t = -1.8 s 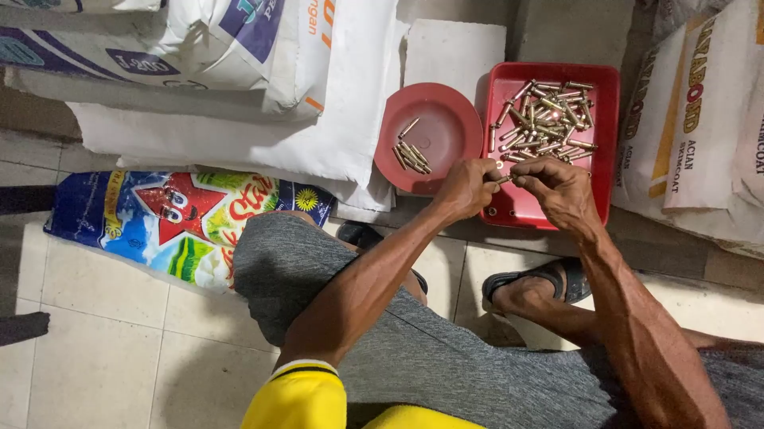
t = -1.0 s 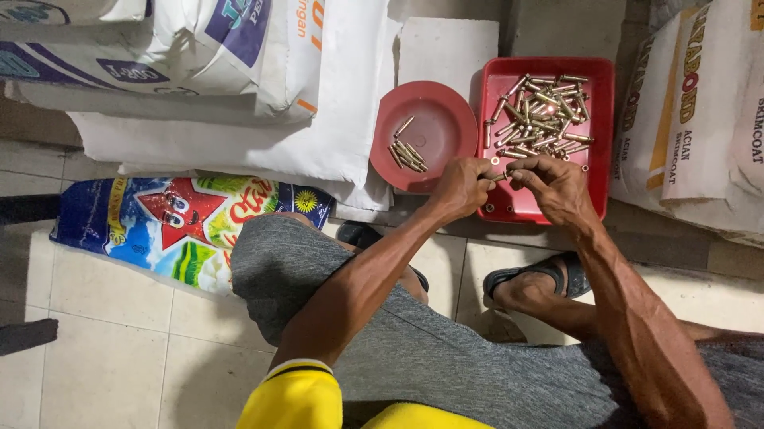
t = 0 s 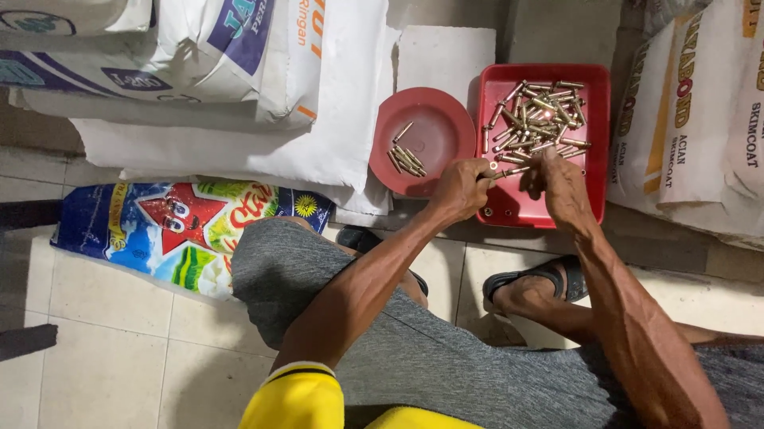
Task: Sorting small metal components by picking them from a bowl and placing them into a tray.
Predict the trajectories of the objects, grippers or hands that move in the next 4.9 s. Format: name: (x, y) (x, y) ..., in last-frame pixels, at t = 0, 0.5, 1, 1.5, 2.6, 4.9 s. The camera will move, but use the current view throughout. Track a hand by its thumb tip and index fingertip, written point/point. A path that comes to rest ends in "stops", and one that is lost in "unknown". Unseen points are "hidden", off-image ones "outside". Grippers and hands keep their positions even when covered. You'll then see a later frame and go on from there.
brass anchor bolt: (506, 174) (497, 173) (525, 142) hidden hidden hidden
brass anchor bolt: hidden hidden hidden hidden (498, 170) (511, 156)
left hand: (489, 180)/(493, 184) (491, 181)/(495, 178) (435, 95)/(426, 72) (374, 79)/(377, 67) (512, 186)/(514, 167) (509, 179)/(516, 165)
right hand: (546, 144)/(521, 177) (516, 162)/(513, 157) (528, 147)/(523, 132) (409, 143)/(402, 112) (562, 203)/(558, 200) (709, 331)/(702, 314)

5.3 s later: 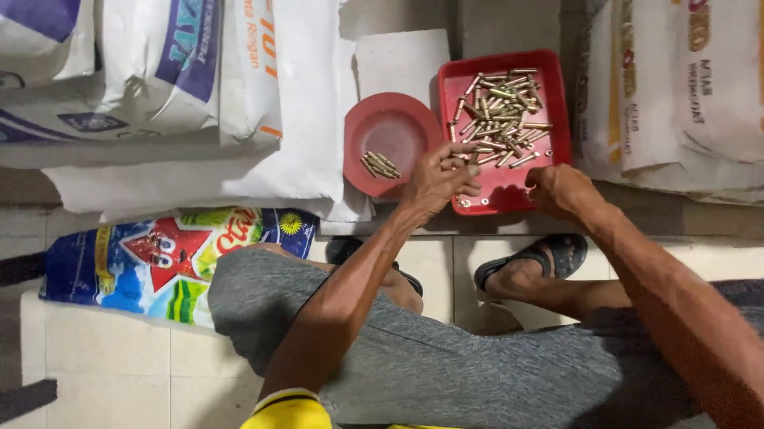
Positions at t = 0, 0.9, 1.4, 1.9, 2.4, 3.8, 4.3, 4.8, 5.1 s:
brass anchor bolt: (470, 156) (480, 173) (477, 175) (480, 176) (480, 177) (482, 182) (478, 168) (479, 183) (528, 129)
left hand: (478, 168)/(476, 147) (477, 182)/(486, 168) (478, 183)/(484, 171) (481, 184)/(487, 170) (477, 182)/(484, 176) (472, 186)/(473, 192) (471, 176)/(474, 179) (482, 190)/(486, 168) (424, 114)/(409, 95)
right hand: (524, 197)/(526, 189) (497, 171)/(499, 160) (491, 171)/(490, 159) (489, 173)/(491, 160) (488, 175)/(490, 162) (494, 168)/(500, 199) (511, 144)/(495, 190) (485, 168)/(487, 172) (511, 125)/(521, 115)

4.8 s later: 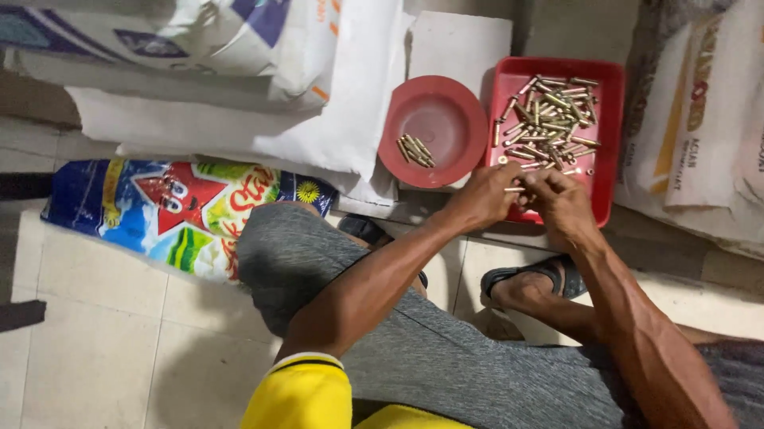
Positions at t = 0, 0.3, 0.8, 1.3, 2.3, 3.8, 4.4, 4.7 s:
brass anchor bolt: (516, 189) (579, 142) hidden hidden hidden hidden hidden hidden
brass anchor bolt: hidden hidden hidden hidden (528, 188) (513, 148) (514, 144) (511, 155)
left hand: (516, 196)/(526, 175) (481, 107)/(467, 84) (424, 64)/(425, 55) (440, 81)/(442, 71) (527, 191)/(535, 185) (518, 158)/(511, 155) (516, 155)/(512, 152) (510, 165)/(503, 159)
right hand: (526, 175)/(527, 179) (562, 136)/(574, 127) (428, 169)/(430, 147) (441, 150)/(434, 145) (545, 182)/(544, 180) (589, 182)/(591, 176) (558, 190)/(570, 183) (566, 196)/(575, 186)

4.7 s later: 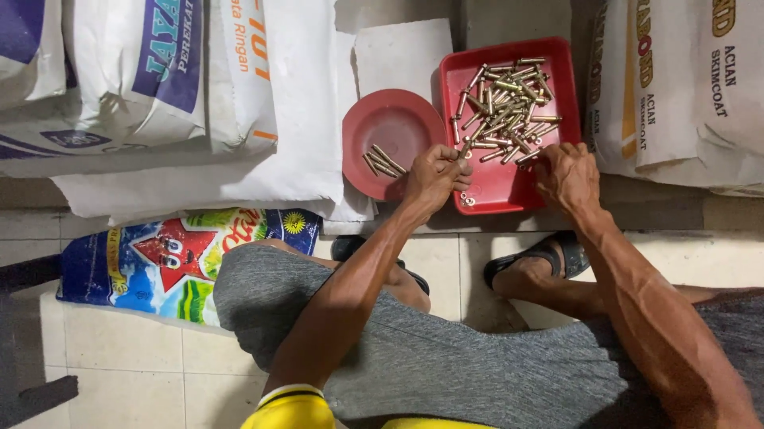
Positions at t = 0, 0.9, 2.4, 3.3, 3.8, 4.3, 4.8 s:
brass anchor bolt: (464, 150) (482, 170) (482, 168) (480, 176) (483, 180) (475, 167) (478, 170)
left hand: (465, 160)/(459, 155) (481, 178)/(478, 172) (478, 181)/(483, 173) (473, 184)/(477, 179) (473, 188)/(479, 190) (466, 179)/(472, 182) (462, 174)/(460, 156)
right hand: (540, 175)/(546, 163) (511, 159)/(508, 147) (521, 173)/(523, 164) (495, 169)/(489, 160) (494, 172)/(502, 188) (504, 148)/(500, 182) (492, 164)/(491, 161)

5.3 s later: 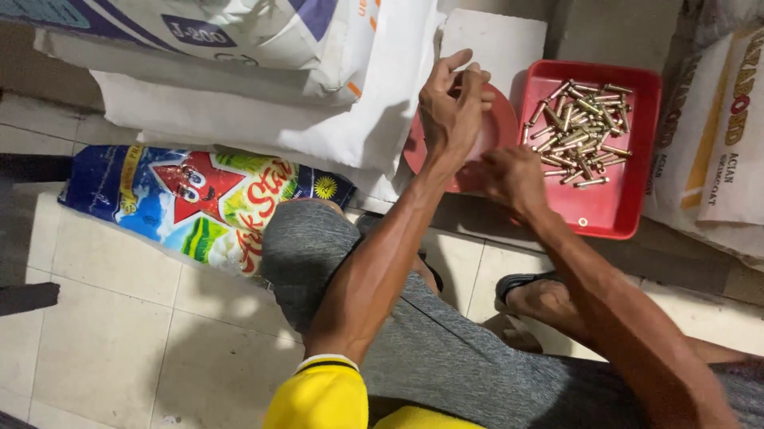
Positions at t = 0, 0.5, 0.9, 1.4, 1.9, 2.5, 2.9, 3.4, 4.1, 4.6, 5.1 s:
brass anchor bolt: hidden (485, 150) (539, 152) (506, 102) (453, 75) (469, 114) hidden hidden hidden hidden hidden
brass anchor bolt: hidden hidden hidden hidden hidden (483, 145) (530, 161) (531, 170) (515, 163) (557, 183) (529, 153)
small flat metal washer: (531, 165) (531, 165) (531, 165) (531, 165) (531, 165) hidden hidden hidden hidden (572, 180) hidden
left hand: (475, 64)/(472, 53) (482, 88)/(484, 89) (535, 148)/(539, 147) (497, 105)/(500, 111) (451, 89)/(449, 84) (458, 123)/(458, 117) (504, 144)/(504, 139) (530, 182)/(534, 168) (517, 177)/(514, 173) (550, 194)/(557, 187) (528, 167)/(529, 161)
right hand: (490, 170)/(487, 161) (495, 156)/(492, 155) (546, 158)/(548, 149) (530, 193)/(528, 191) (458, 147)/(458, 151) (486, 153)/(487, 148) (540, 163)/(539, 162) (546, 165)/(551, 173) (539, 182)/(538, 177) (562, 183)/(575, 172) (535, 207)/(531, 196)

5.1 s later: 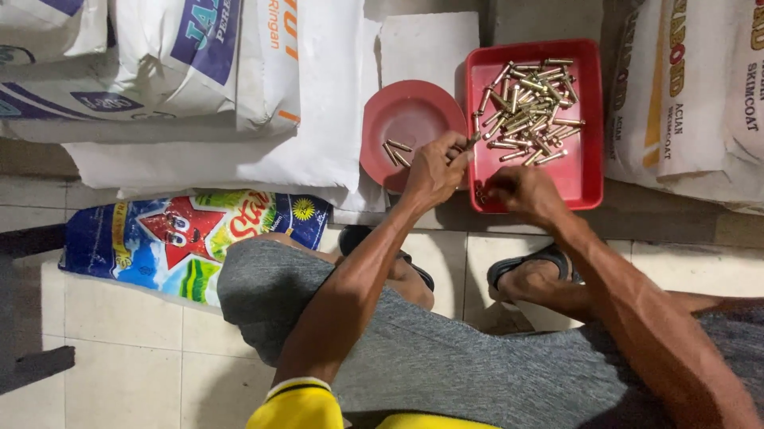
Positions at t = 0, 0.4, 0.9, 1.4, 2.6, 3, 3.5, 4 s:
brass anchor bolt: (470, 144) (471, 155) (495, 176) (495, 175) (489, 168) (488, 169) (543, 151) hidden
left hand: (472, 158)/(473, 152) (471, 169)/(470, 161) (487, 184)/(494, 180) (485, 186)/(491, 185) (477, 179)/(483, 182) (481, 180)/(480, 183) (416, 111)/(426, 114) (343, 98)/(350, 92)
right hand: (495, 193)/(490, 184) (488, 194)/(488, 186) (504, 173)/(515, 159) (508, 175)/(509, 161) (521, 144)/(510, 181) (514, 146)/(511, 177) (540, 137)/(544, 124) (413, 163)/(413, 158)

